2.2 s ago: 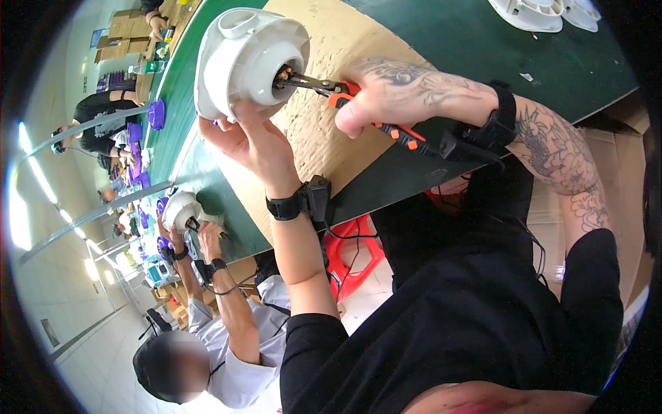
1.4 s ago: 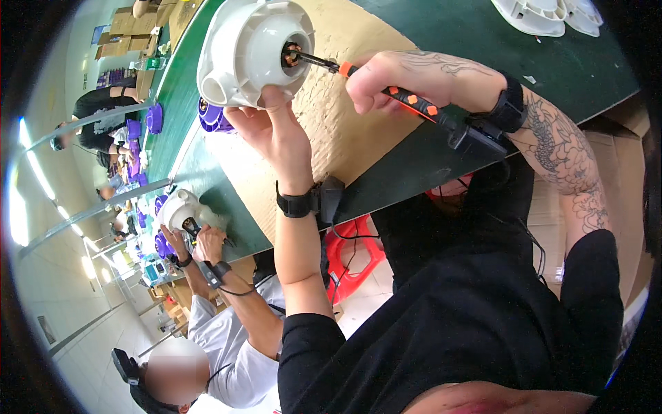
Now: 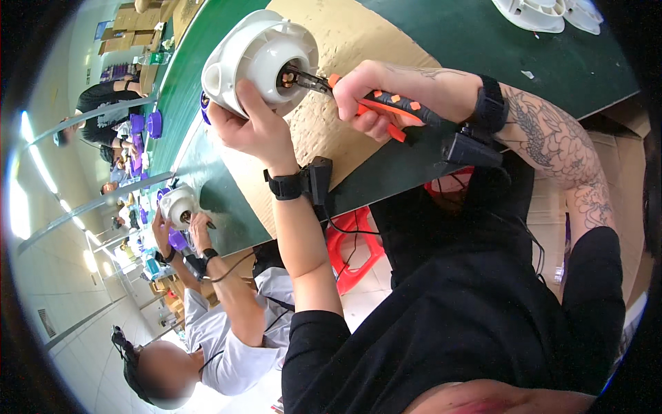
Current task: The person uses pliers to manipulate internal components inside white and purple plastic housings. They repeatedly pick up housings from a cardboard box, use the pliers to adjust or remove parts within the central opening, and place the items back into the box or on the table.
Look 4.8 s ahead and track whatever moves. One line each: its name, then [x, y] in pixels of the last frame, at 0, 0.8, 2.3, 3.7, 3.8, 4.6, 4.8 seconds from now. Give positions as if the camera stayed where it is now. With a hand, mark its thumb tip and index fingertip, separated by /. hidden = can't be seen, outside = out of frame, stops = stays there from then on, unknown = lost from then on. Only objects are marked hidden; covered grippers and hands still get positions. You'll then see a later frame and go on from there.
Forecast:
white plastic housing: [259, 64] [289, 52] [293, 58] [345, 86] [346, 88] [360, 83] [357, 87]
orange and black pliers: [346, 91] [369, 64] [400, 69] [383, 45] [380, 45] [356, 78] [352, 87]
small copper-coil motor stator: [289, 78] [318, 55] [281, 50] [356, 75] [357, 78] [367, 67] [365, 68]
left hand: [238, 80]/[238, 84] [284, 38]/[258, 50] [270, 27]/[286, 35] [312, 53]/[321, 62] [314, 54]/[322, 62] [318, 59]/[331, 50] [316, 58]/[329, 53]
right hand: [337, 110]/[353, 118] [380, 79]/[386, 48] [410, 83]/[383, 47] [428, 31]/[341, 14] [427, 30]/[337, 15] [404, 39]/[311, 49] [397, 38]/[304, 58]

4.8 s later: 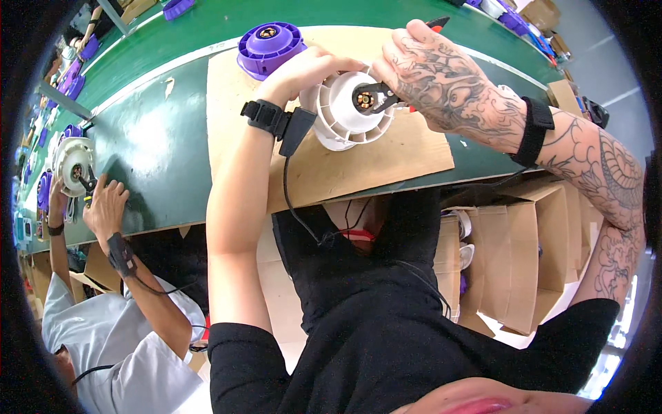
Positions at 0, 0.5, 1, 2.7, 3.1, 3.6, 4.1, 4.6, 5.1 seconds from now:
white plastic housing: [350, 109] [352, 111] [338, 36] [337, 22] [328, 26] [332, 25] [341, 15] [342, 12] [349, 16]
orange and black pliers: [396, 93] [390, 95] [396, 64] [386, 73] [374, 79] stops
small copper-coil motor stator: [365, 99] [368, 101] [363, 48] [364, 39] [354, 45] [351, 45] [348, 42] stops
left hand: [340, 72]/[345, 76] [348, 73]/[349, 79] [343, 27]/[313, 17] [351, 38]/[315, 9] [336, 39]/[302, 17] [330, 33]/[300, 11] [329, 23]/[292, 3] [340, 27]/[315, 2] [335, 27]/[306, 1]
right hand: [434, 84]/[394, 59] [436, 91]/[404, 67] [406, 89]/[408, 74] [380, 83]/[383, 91] [368, 96]/[371, 89] [367, 91]/[369, 101] [362, 97]/[366, 98] [366, 91]/[378, 93] [366, 95]/[366, 102]

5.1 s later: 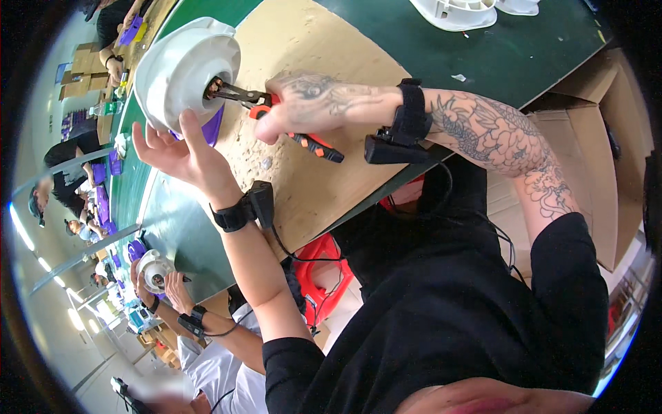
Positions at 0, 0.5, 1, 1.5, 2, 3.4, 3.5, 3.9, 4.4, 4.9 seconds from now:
white plastic housing: [187, 75] [192, 81] [195, 79] [185, 86] [179, 87] [197, 73] [196, 73] [214, 82] [211, 76] [207, 83]
orange and black pliers: [265, 103] [264, 98] [270, 96] [270, 103] [262, 97] [275, 82] [275, 81] [279, 84] [286, 85] [277, 96]
small copper-coil motor stator: [213, 88] [221, 85] [226, 83] [215, 87] [212, 81] [231, 72] [230, 72] [238, 79] [246, 77] [239, 87]
left hand: [182, 112]/[146, 117] [183, 104]/[160, 102] [189, 100]/[170, 102] [175, 114]/[162, 109] [179, 112]/[161, 110] [197, 101]/[174, 103] [199, 99]/[174, 104] [206, 91]/[171, 96] [216, 88]/[168, 95] [207, 99]/[163, 107]
right hand: [266, 142]/[287, 128] [264, 133]/[284, 119] [273, 140]/[297, 119] [255, 118]/[269, 133] [252, 119]/[270, 127] [278, 110]/[297, 79] [277, 110]/[298, 80] [284, 112]/[297, 83] [306, 123]/[295, 79] [285, 125]/[301, 115]

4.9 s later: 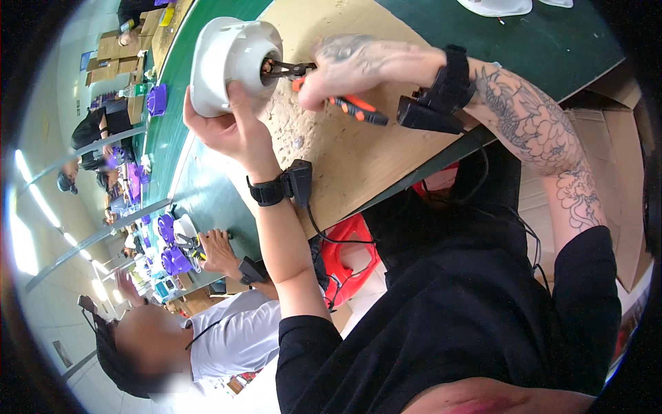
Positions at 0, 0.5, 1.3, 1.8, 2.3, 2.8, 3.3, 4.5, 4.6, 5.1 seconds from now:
white plastic housing: [235, 64] [225, 70] [216, 68] [212, 72] [212, 74] [210, 70] [216, 69] [236, 77] [231, 66] [219, 43]
orange and black pliers: [307, 78] [309, 77] [297, 80] [297, 82] [296, 83] [294, 80] [292, 85] [297, 114] [295, 105] [293, 83]
small copper-coil motor stator: [268, 68] [263, 68] [249, 68] [247, 71] [247, 72] [245, 69] [247, 75] [263, 86] [259, 77] [248, 54]
left hand: [235, 81]/[191, 88] [236, 79]/[203, 80] [219, 87]/[190, 89] [212, 94]/[196, 99] [216, 93]/[184, 94] [218, 92]/[193, 91] [205, 96]/[189, 96] [217, 78]/[191, 98] [211, 65]/[185, 86] [221, 30]/[170, 54]
right hand: [315, 106]/[333, 97] [312, 108]/[331, 96] [290, 105]/[309, 110] [287, 97]/[304, 108] [287, 99]/[313, 101] [288, 101]/[303, 113] [286, 109]/[305, 117] [290, 142]/[318, 140] [291, 134]/[313, 131] [271, 95]/[300, 101]

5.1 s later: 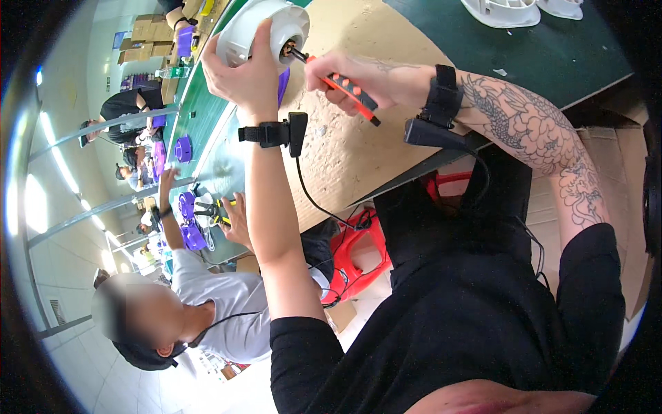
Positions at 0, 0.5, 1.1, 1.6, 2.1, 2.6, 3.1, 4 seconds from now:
white plastic housing: [265, 35] [203, 68] [281, 111] [289, 104] [292, 98] [280, 61] [286, 53] [334, 75]
orange and black pliers: [325, 73] [318, 120] [338, 100] [339, 99] [338, 100] [333, 70] [334, 63] [355, 20]
small copper-coil motor stator: [289, 48] [289, 76] [291, 104] [302, 98] [304, 95] [296, 62] [301, 52] [306, 4]
left hand: [267, 24]/[220, 39] [167, 68]/[176, 76] [269, 75]/[261, 82] [288, 63]/[264, 67] [294, 58]/[266, 59] [275, 33]/[241, 31] [277, 26]/[246, 28] [281, 64]/[305, 67]
right hand: [306, 81]/[329, 89] [316, 152]/[317, 132] [354, 108]/[333, 79] [356, 110]/[342, 80] [353, 115]/[350, 96] [340, 91]/[356, 76] [333, 83]/[349, 71] [347, 30]/[363, 33]

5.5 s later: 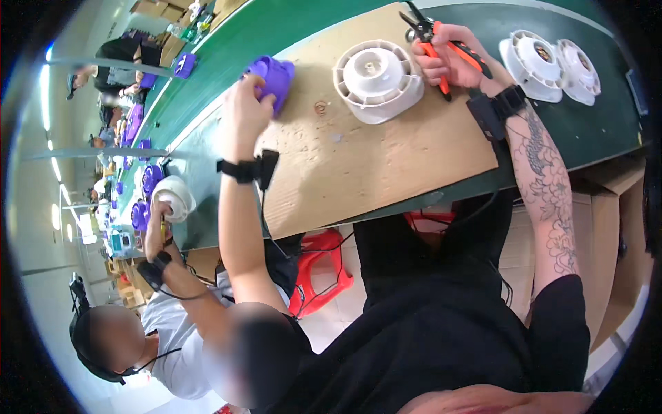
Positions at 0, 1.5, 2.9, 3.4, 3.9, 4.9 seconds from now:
orange and black pliers: [434, 37] [452, 29] [463, 19] [467, 17] [471, 20] [429, 53]
purple plastic housing: [269, 83] [287, 78] stops
small copper-coil motor stator: [412, 35] [435, 34] [436, 29] [436, 29] [427, 42] hidden
left hand: [267, 97]/[257, 86] [425, 39]/[415, 19] [405, 54]/[386, 26] [434, 76]/[413, 49] [435, 64]/[430, 41] outside
right hand: [433, 39]/[424, 54] [434, 22]/[438, 33] [448, 19]/[453, 30] [450, 5]/[452, 16] [463, 1]/[456, 14] [423, 50]/[421, 64]

